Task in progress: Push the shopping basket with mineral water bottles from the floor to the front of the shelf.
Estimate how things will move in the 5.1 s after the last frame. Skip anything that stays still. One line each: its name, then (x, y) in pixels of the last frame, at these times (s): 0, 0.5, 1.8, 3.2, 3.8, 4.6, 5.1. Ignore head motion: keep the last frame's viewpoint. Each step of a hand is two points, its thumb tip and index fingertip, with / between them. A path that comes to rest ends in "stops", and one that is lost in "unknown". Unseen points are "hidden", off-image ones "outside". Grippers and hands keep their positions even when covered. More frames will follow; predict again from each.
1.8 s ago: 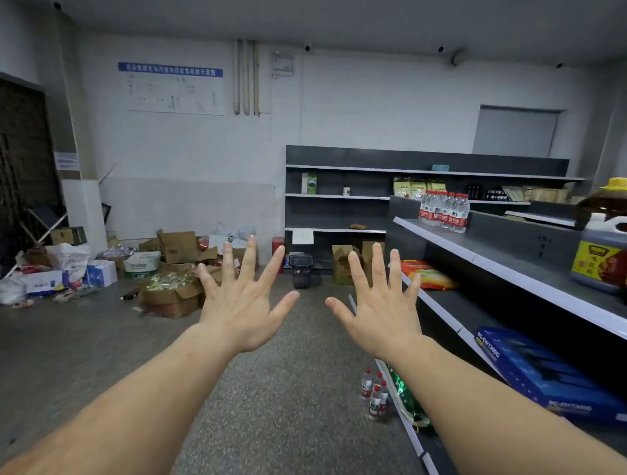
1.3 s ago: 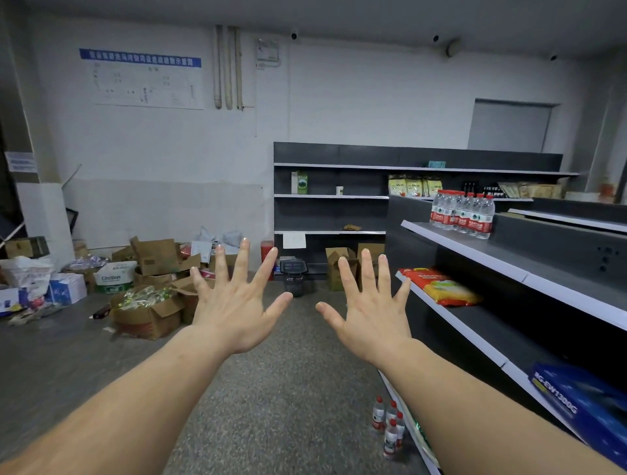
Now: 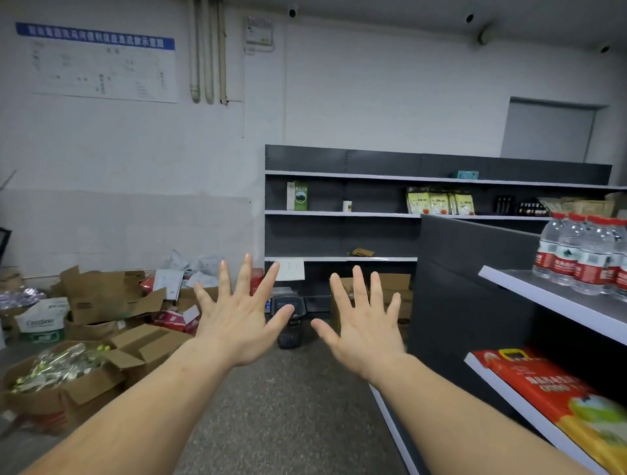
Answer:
left hand: (292, 301)/(276, 258) (275, 254)/(266, 232) (287, 227)/(284, 219) (285, 272)/(280, 272) (281, 304)/(276, 303) (274, 311)/(269, 309) (277, 307)/(273, 308)
right hand: (316, 317)/(335, 271) (288, 258)/(300, 237) (291, 229)/(297, 224) (292, 273)/(295, 271) (294, 307)/(297, 305) (301, 310)/(308, 311) (304, 307)/(310, 308)

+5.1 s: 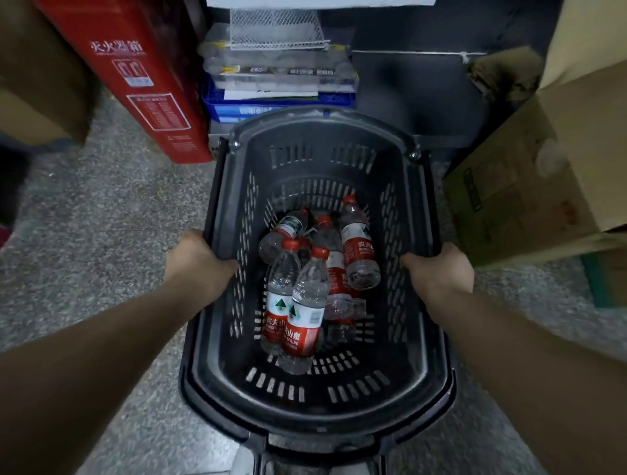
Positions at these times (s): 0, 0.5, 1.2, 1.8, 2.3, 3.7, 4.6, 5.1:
black plastic shopping basket: (319, 284) (419, 332) hidden hidden hidden hidden hidden hidden
left hand: (240, 259)/(215, 245) (303, 277)/(286, 252) unknown
right hand: (406, 250)/(434, 244) (585, 307)/(601, 319) unknown

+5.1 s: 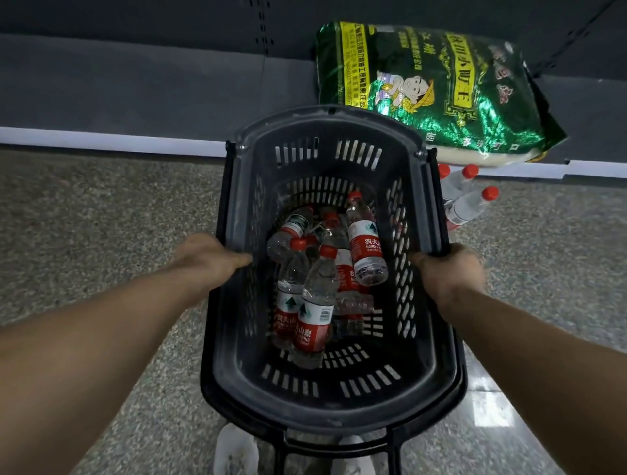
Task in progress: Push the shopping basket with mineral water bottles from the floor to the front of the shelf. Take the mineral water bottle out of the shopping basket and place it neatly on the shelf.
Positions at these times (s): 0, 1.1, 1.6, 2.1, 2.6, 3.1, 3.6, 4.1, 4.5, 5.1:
black plastic shopping basket: (333, 274) (330, 260) stops
red-capped water bottle: (291, 295) (291, 295) (294, 277) (290, 282) (306, 189) hidden hidden hidden hidden hidden
red-capped water bottle: (316, 308) (316, 308) (319, 293) (317, 295) (370, 201) hidden hidden hidden hidden hidden
left hand: (254, 253)/(228, 252) (277, 234)/(268, 204) (298, 253)/(285, 245) (308, 248)/(295, 249) (332, 119)/(309, 125) unknown
right hand: (412, 248)/(432, 252) (390, 217)/(410, 212) (305, 283)/(322, 286) (302, 295)/(333, 290) (335, 195)/(377, 181) unknown

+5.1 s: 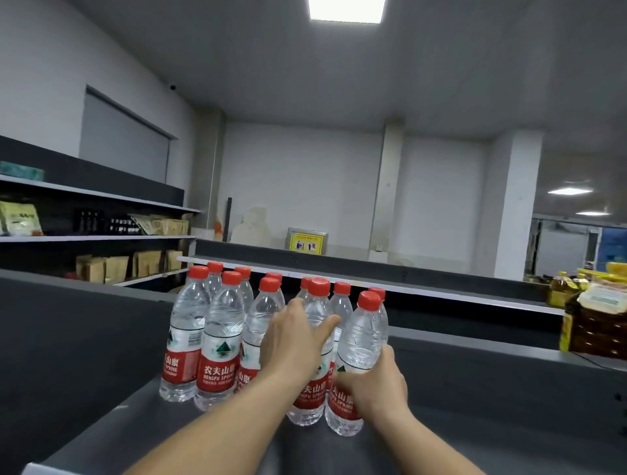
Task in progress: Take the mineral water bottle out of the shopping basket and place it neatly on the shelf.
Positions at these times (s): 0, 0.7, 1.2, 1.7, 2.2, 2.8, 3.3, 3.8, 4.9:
red-capped water bottle: (311, 353) (303, 355) (302, 353) (301, 351) (298, 355) (287, 353) stops
red-capped water bottle: (356, 363) (338, 361) stops
left hand: (337, 308)/(301, 294) (324, 322)/(300, 306) (314, 376)/(292, 380) (306, 401)/(292, 393) (311, 392)/(290, 405) unknown
right hand: (332, 374)/(362, 349) (317, 376)/(339, 368) (316, 380)/(341, 371) (317, 384)/(340, 376) (308, 389)/(330, 385) unknown

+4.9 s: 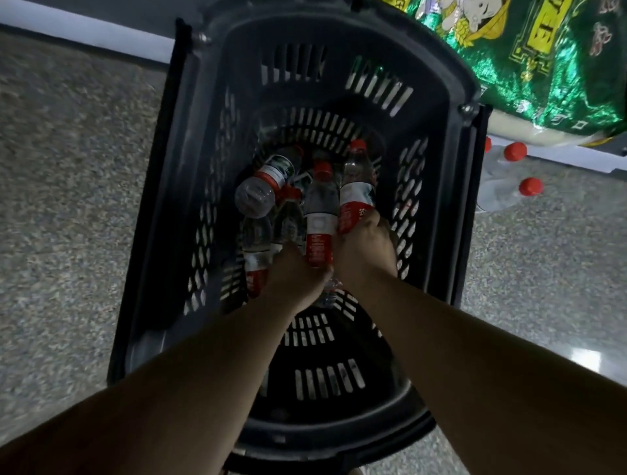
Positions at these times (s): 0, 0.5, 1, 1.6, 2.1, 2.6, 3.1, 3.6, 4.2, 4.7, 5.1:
red-capped water bottle: (320, 225) (315, 221) (293, 214) hidden hidden hidden hidden hidden hidden hidden hidden
red-capped water bottle: (357, 196) (351, 192) (336, 211) hidden hidden hidden hidden hidden hidden hidden hidden
left hand: (333, 263)/(310, 261) (338, 251)/(311, 242) (310, 223)/(304, 237) unknown
right hand: (343, 230)/(366, 217) (334, 215)/(368, 204) (300, 211)/(324, 228) unknown

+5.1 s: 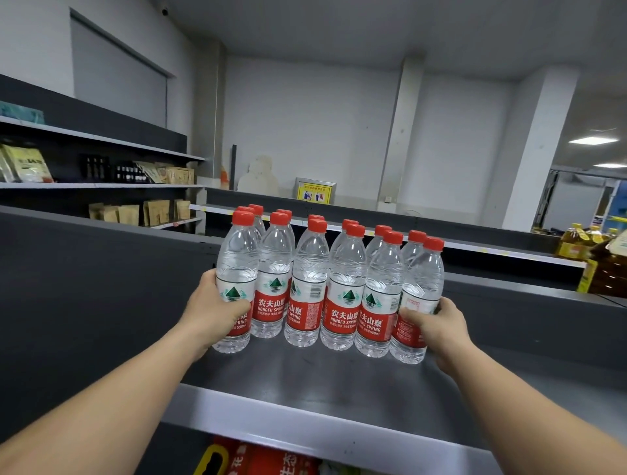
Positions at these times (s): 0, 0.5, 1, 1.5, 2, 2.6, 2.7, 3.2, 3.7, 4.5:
left hand: (250, 303)/(231, 274) (244, 305)/(218, 272) (236, 309)/(223, 271) (228, 354)/(181, 309) outside outside outside outside outside outside
right hand: (398, 315)/(415, 304) (399, 316)/(415, 303) (397, 327)/(404, 316) (395, 345)/(400, 349) outside outside outside outside outside outside

